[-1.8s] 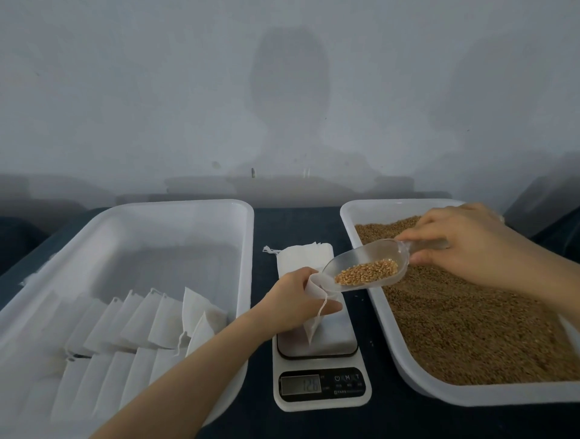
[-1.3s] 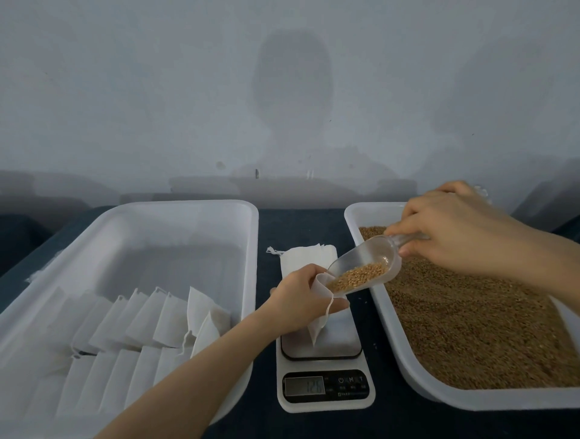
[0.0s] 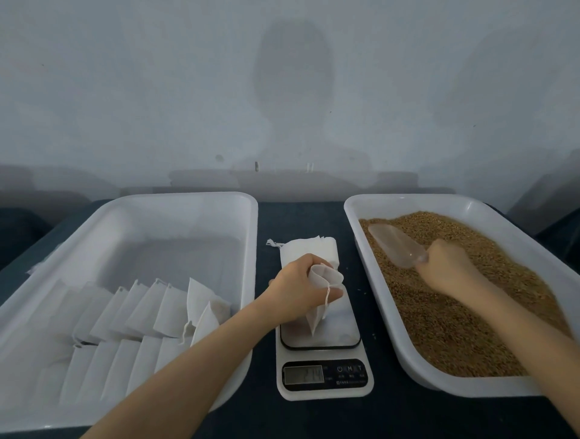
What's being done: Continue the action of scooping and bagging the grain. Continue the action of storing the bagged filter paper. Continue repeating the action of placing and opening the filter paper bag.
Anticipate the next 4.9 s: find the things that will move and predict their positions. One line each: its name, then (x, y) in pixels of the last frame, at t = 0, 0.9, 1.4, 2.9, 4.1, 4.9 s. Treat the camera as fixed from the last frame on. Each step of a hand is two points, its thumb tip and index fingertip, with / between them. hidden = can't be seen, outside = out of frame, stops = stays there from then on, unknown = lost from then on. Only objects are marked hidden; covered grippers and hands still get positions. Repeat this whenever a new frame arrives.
clear plastic scoop: (403, 249) (403, 265) stops
white drawstring filter bag: (321, 299) (319, 301) (324, 284) (321, 289) (266, 262) (216, 291)
left hand: (342, 285)/(330, 264) (331, 293)/(326, 265) (314, 276)/(320, 263) (307, 281)/(314, 272) (245, 242)/(245, 263) (204, 290)/(192, 256)
right hand: (418, 259)/(428, 269) (309, 289)/(311, 274) (330, 272)/(325, 273) (339, 278)/(331, 252) (355, 255)/(343, 248) (364, 251)/(351, 243)

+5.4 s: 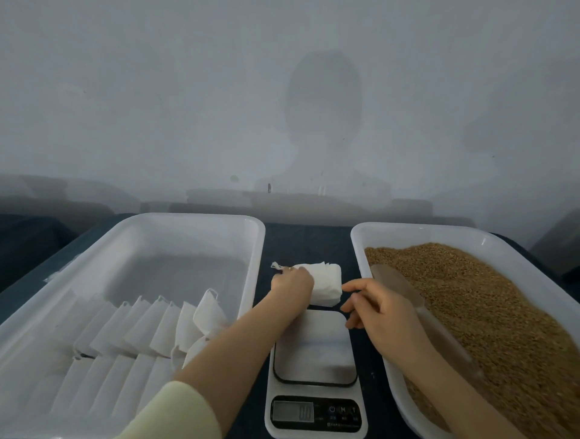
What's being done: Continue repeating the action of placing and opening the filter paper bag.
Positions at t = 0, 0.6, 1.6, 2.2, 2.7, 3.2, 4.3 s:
white drawstring filter bag: (320, 276) (318, 272) (333, 279) (307, 323) (316, 325) (317, 288) (318, 309)
left hand: (294, 294)/(297, 277) (294, 264)/(297, 265) (311, 286)/(310, 302) (324, 303)/(316, 313) (326, 300)/(315, 315) (312, 275)/(312, 275) (336, 332)/(335, 274)
right hand: (354, 295)/(340, 291) (350, 295)/(337, 292) (357, 283)/(365, 272) (311, 322)/(301, 311) (332, 317)/(321, 321) (335, 303)/(325, 303) (328, 308)/(320, 315)

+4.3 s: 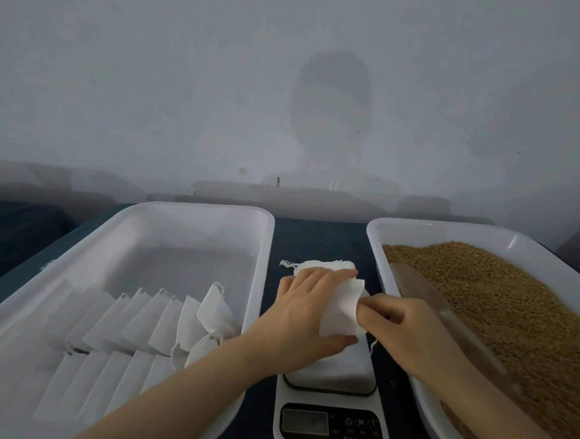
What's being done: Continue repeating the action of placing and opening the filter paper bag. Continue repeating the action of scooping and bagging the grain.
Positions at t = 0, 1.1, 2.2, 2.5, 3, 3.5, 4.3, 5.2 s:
clear plastic scoop: (429, 297) (429, 297) (466, 291) (436, 299) (438, 293) (432, 292) (382, 286) (377, 305)
white drawstring filter bag: (343, 308) (324, 323) (326, 325) (325, 326) (325, 325) (325, 324) (321, 307) (326, 319)
left hand: (356, 334)/(355, 270) (347, 328)/(344, 297) (351, 341)/(347, 299) (351, 343)/(348, 300) (350, 344)/(346, 303) (350, 343)/(347, 303) (344, 321)/(332, 285) (353, 337)/(344, 287)
right hand: (348, 307)/(339, 315) (357, 298)/(344, 275) (484, 302)/(493, 287) (452, 303)/(453, 316) (454, 304)/(453, 301) (452, 303)/(450, 300) (432, 296)/(415, 267) (428, 299)/(405, 280)

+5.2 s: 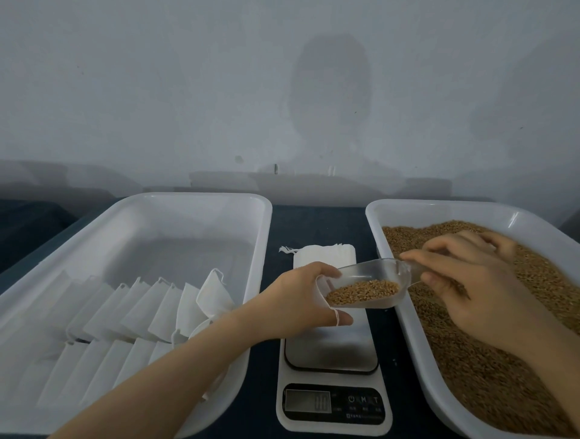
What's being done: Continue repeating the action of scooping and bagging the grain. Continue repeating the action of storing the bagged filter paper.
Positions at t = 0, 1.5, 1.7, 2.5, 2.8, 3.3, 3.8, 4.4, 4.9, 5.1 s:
clear plastic scoop: (377, 282) (395, 273) (396, 274) (395, 275) (393, 272) (384, 267) (457, 246) (434, 288) (436, 279) (436, 279)
white drawstring filter bag: (326, 300) (345, 303) (346, 303) (343, 309) (343, 309) (345, 303) (328, 306) (322, 305) (326, 306) (329, 303)
left hand: (354, 317)/(344, 268) (380, 315)/(364, 257) (379, 314)/(365, 258) (381, 318)/(367, 261) (381, 318)/(367, 261) (364, 311)/(360, 263) (336, 295)/(333, 249) (319, 280)/(323, 241) (337, 311)/(321, 240) (325, 310)/(320, 247)
right hand: (429, 276)/(406, 258) (447, 249)/(422, 241) (448, 252)/(423, 243) (447, 249)/(424, 239) (446, 240)/(425, 234) (450, 240)/(424, 230) (468, 270)/(479, 280) (411, 281)/(396, 264) (347, 296)/(334, 291) (345, 295)/(331, 271)

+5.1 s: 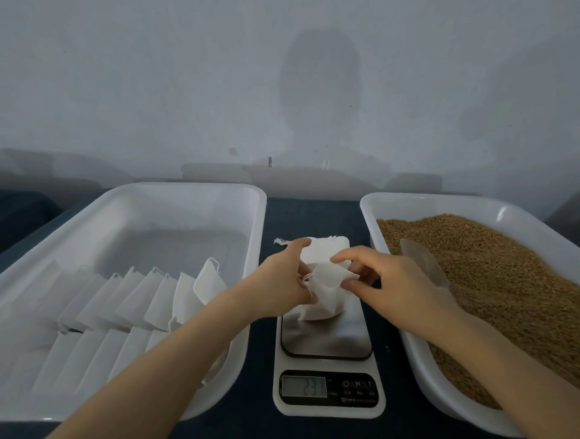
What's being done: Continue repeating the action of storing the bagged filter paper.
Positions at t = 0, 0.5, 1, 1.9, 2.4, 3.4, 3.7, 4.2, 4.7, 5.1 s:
clear plastic scoop: (430, 268) (430, 268) (430, 268) (428, 275) (469, 273) (473, 280) (463, 268) (408, 261) (393, 256) (380, 249)
left hand: (321, 299)/(316, 238) (309, 290)/(313, 239) (312, 296)/(315, 249) (315, 292)/(316, 258) (317, 291)/(306, 279) (325, 298)/(310, 289) (328, 290)/(312, 285) (329, 289)/(314, 283) stops
right hand: (341, 283)/(328, 260) (349, 276)/(337, 243) (349, 280)/(338, 246) (424, 296)/(448, 299) (496, 280)/(495, 281) (516, 305)/(507, 280) (528, 285)/(502, 254) (457, 250)/(433, 230) (436, 231)/(411, 220) (414, 219)/(387, 211)

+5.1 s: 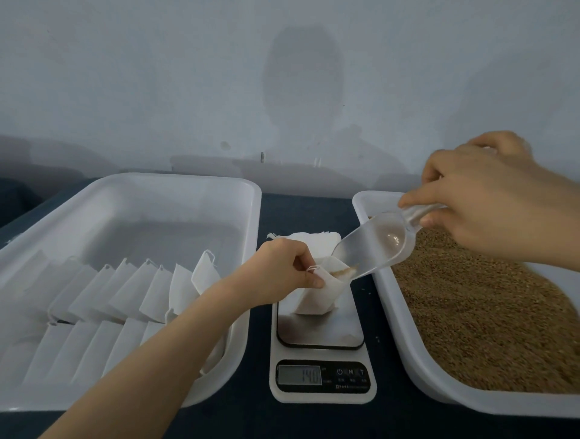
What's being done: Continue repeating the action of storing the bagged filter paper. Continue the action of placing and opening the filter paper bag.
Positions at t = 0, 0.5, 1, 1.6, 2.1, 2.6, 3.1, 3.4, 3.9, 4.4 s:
clear plastic scoop: (382, 242) (429, 223) (415, 269) (416, 263) stops
white drawstring filter bag: (323, 287) (321, 283) (324, 284) (325, 285) (322, 286) (322, 286) (323, 287) (327, 293) (321, 277) (156, 202)
left hand: (326, 281)/(313, 274) (319, 269)/(306, 269) (314, 267)/(308, 268) (305, 263)/(309, 262) (305, 278)/(313, 267) (305, 278)/(313, 266) (314, 289)/(317, 270) (328, 287)/(320, 296) (321, 268)/(305, 282) (146, 203)/(138, 203)
right hand: (409, 215)/(385, 207) (452, 229)/(463, 236) (404, 266)/(413, 267) (350, 269)/(341, 268) (344, 275)/(335, 267) (344, 275)/(336, 266) (341, 281)/(334, 270) (334, 285)/(328, 269) (336, 281)/(330, 262) (337, 270)/(329, 262)

